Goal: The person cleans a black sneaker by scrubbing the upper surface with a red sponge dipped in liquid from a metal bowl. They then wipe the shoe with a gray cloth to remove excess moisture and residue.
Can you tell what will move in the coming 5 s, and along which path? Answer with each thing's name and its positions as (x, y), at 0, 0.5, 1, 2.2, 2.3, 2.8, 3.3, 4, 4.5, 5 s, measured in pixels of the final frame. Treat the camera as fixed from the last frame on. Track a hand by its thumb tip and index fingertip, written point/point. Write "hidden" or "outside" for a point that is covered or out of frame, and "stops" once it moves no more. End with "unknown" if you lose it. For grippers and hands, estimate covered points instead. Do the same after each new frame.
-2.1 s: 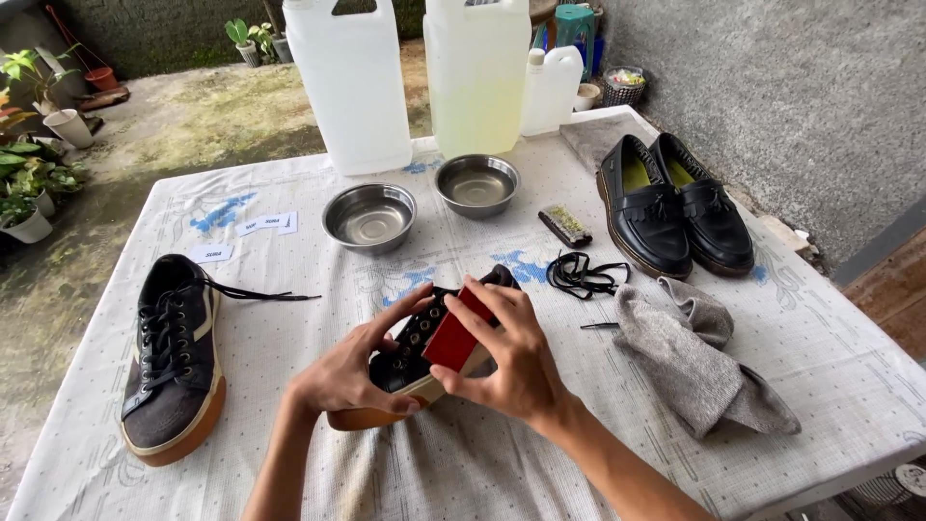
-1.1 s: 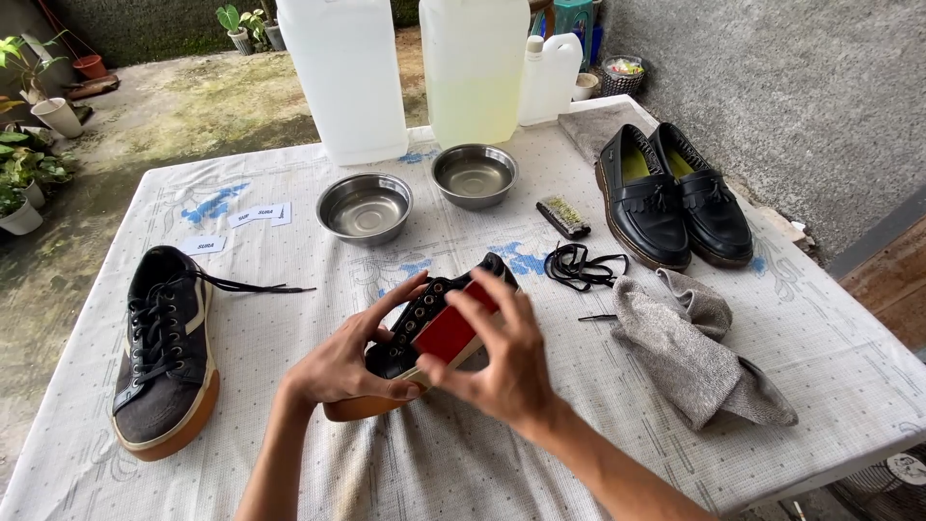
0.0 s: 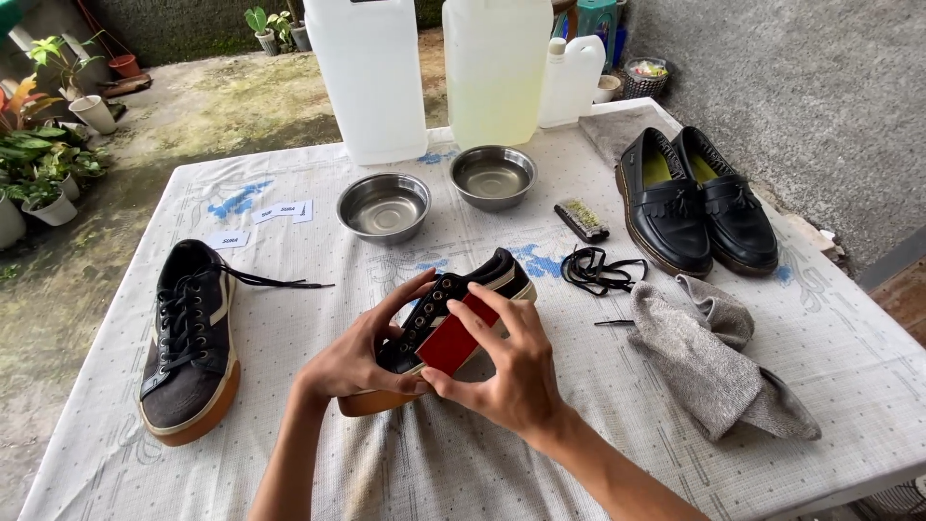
black sneaker without laces: (430, 330) (432, 334) (432, 333) (447, 326) (447, 325) (445, 325) (439, 331) (431, 341) (431, 344) (430, 355)
red-backed scrubbing brush: (457, 334) (471, 322) (482, 314) (555, 266) (541, 284) (534, 294) (504, 310) (515, 297) (476, 321) (486, 329)
left hand: (423, 385)/(433, 271) (427, 395)/(436, 269) (425, 394)/(434, 268) (404, 375)/(437, 269) (404, 374)/(439, 267) (406, 378)/(440, 266) (409, 383)/(443, 265) (426, 407)/(440, 281) (444, 406)/(436, 292) (449, 454)/(458, 300)
right hand: (425, 372)/(453, 301) (434, 363)/(459, 296) (455, 360)/(469, 287) (542, 291)/(547, 250) (527, 320)/(528, 264) (521, 338)/(521, 275) (476, 349)/(493, 291) (477, 317)/(523, 274) (436, 347)/(475, 293) (463, 363)/(484, 306)

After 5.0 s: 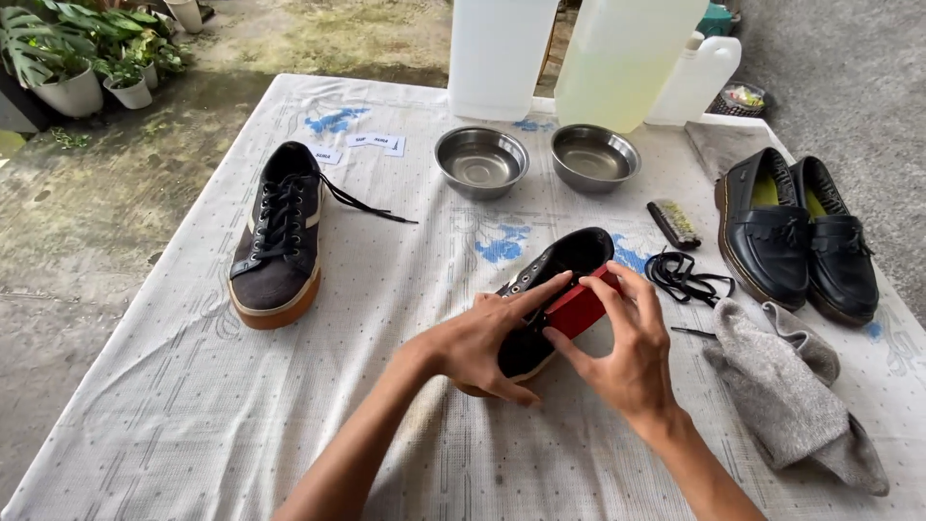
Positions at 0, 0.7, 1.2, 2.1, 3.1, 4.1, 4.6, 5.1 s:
red-backed scrubbing brush: (582, 302) (539, 349) (564, 308) (525, 347) (575, 327) (553, 338) (578, 325) (564, 336)
left hand: (535, 409)/(570, 266) (525, 312)/(571, 278) (497, 269)/(541, 254) (495, 264)/(540, 254) (525, 286)/(548, 253) (515, 397)/(542, 262) stops
right hand: (549, 330)/(585, 280) (507, 394)/(529, 324) (531, 346)/(557, 282) (499, 388)/(513, 322) (544, 351)/(577, 302) (519, 371)/(549, 318) (546, 345)/(583, 300) (531, 358)/(563, 308)

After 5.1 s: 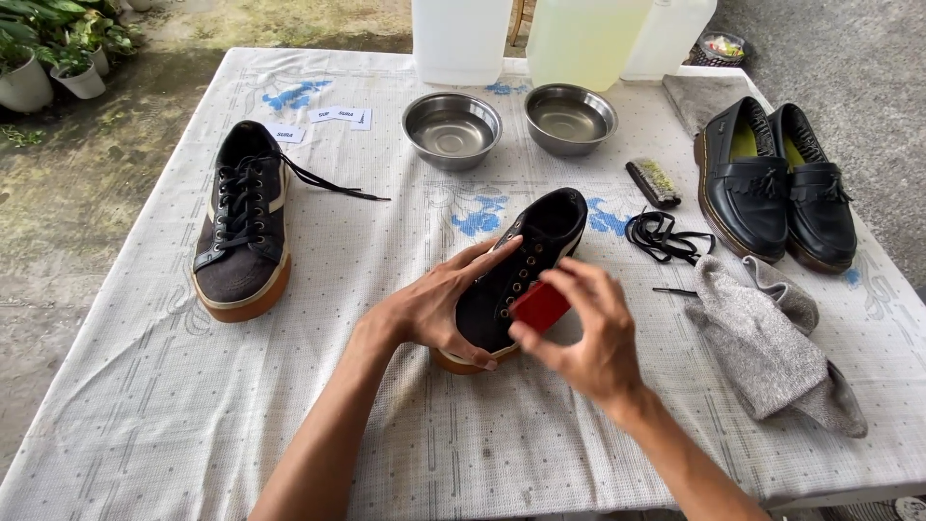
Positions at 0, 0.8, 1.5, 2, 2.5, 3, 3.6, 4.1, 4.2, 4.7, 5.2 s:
black sneaker without laces: (511, 279) (507, 284) (510, 281) (512, 283) (523, 280) (496, 274) (492, 277) (487, 264) (486, 266) (483, 259) (493, 261)
red-backed scrubbing brush: (541, 307) (561, 234) (537, 303) (545, 297) (577, 261) (565, 267) (606, 247) (608, 249) (600, 256) (607, 244) (640, 225)
left hand: (496, 377)/(521, 231) (492, 379)/(514, 232) (495, 376)/(518, 233) (495, 377)/(517, 234) (510, 374)/(528, 238) (499, 341)/(515, 236) (482, 345)/(510, 231) (468, 318)/(508, 224) (465, 324)/(509, 225) (467, 310)/(498, 212) (470, 319)/(508, 210)
right hand: (508, 332)/(540, 279) (532, 266)/(559, 209) (510, 350)/(522, 280) (516, 340)/(532, 275) (547, 302)/(568, 242) (532, 308)/(555, 245) (563, 271)/(600, 222) (572, 268)/(601, 227) (564, 278)/(592, 231) (583, 289)/(597, 226) (627, 238)/(633, 208)

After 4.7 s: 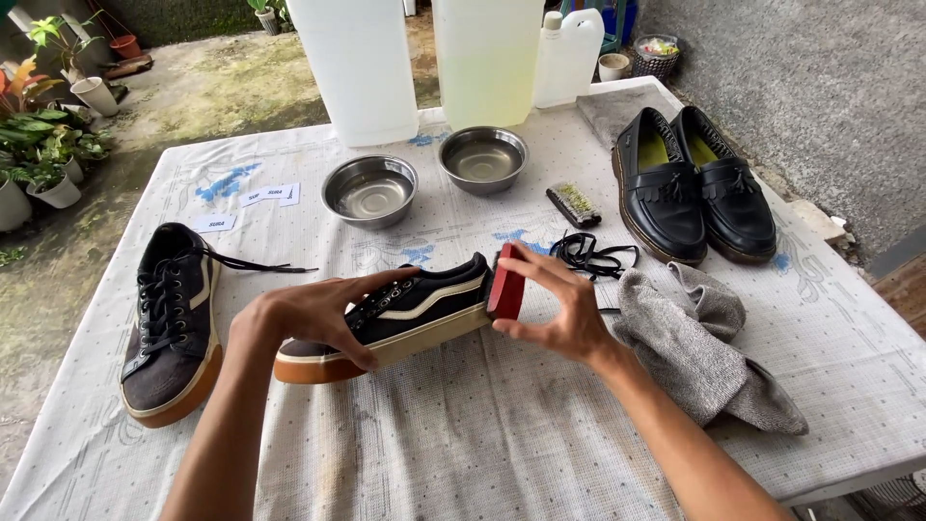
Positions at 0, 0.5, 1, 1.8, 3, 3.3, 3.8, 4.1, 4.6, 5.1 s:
black sneaker without laces: (394, 318) (399, 320) (395, 324) (401, 352) (368, 372) (359, 382) (392, 355) (394, 354) (397, 361) (387, 361)
red-backed scrubbing brush: (506, 284) (528, 262) (535, 302) (518, 397) stops
gray cloth: (697, 347) (697, 347) (697, 347) (698, 340) (481, 350) (465, 369) (462, 355) (426, 376) (443, 385) (423, 371)
left hand: (375, 375)/(409, 267) (376, 386)/(414, 265) (379, 383)/(410, 265) (385, 411)/(429, 312) (347, 426)/(398, 315) (310, 378)/(385, 303) (349, 448)/(370, 311) (354, 440)/(365, 316) (355, 438)/(368, 319) (347, 444)/(364, 319)
right hand: (495, 330)/(501, 264) (520, 276)/(532, 242) (531, 319)/(545, 289) (662, 370)/(669, 327) (492, 355)/(492, 311) (437, 373)/(435, 319) (457, 378)/(426, 327) (388, 386)/(372, 352) (473, 359)/(477, 300) (398, 390)/(398, 344)

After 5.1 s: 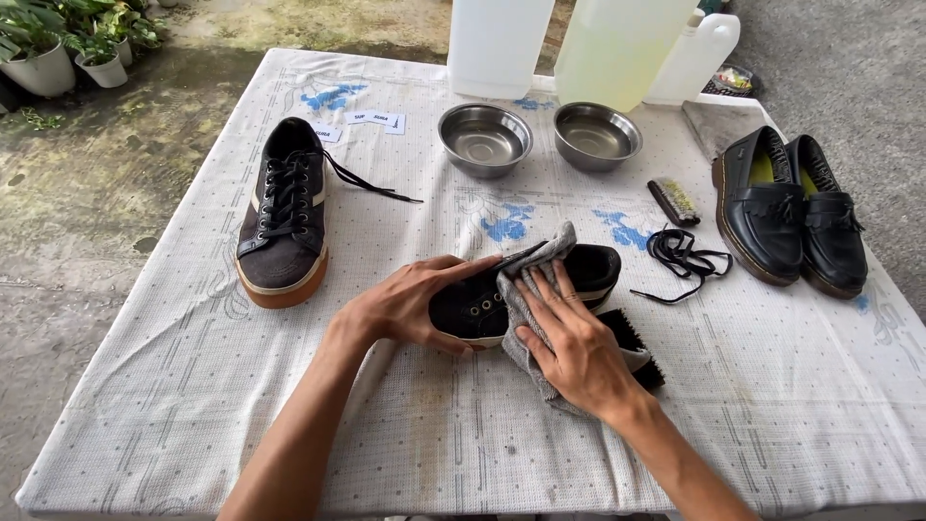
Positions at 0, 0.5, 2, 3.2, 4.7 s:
black sneaker without laces: (514, 298) (522, 292) (495, 335) (500, 335) (492, 294)
gray cloth: (550, 316) (537, 336) (519, 365) (603, 381) (555, 318)
left hand: (468, 364)/(491, 256) (463, 363)/(481, 263) (420, 375)/(464, 294) (424, 380)/(479, 297) (462, 345)/(474, 270)
right hand: (519, 328)/(518, 287) (532, 342)/(516, 304) (512, 385)/(479, 366) (640, 386)/(603, 391) (531, 349)/(550, 291)

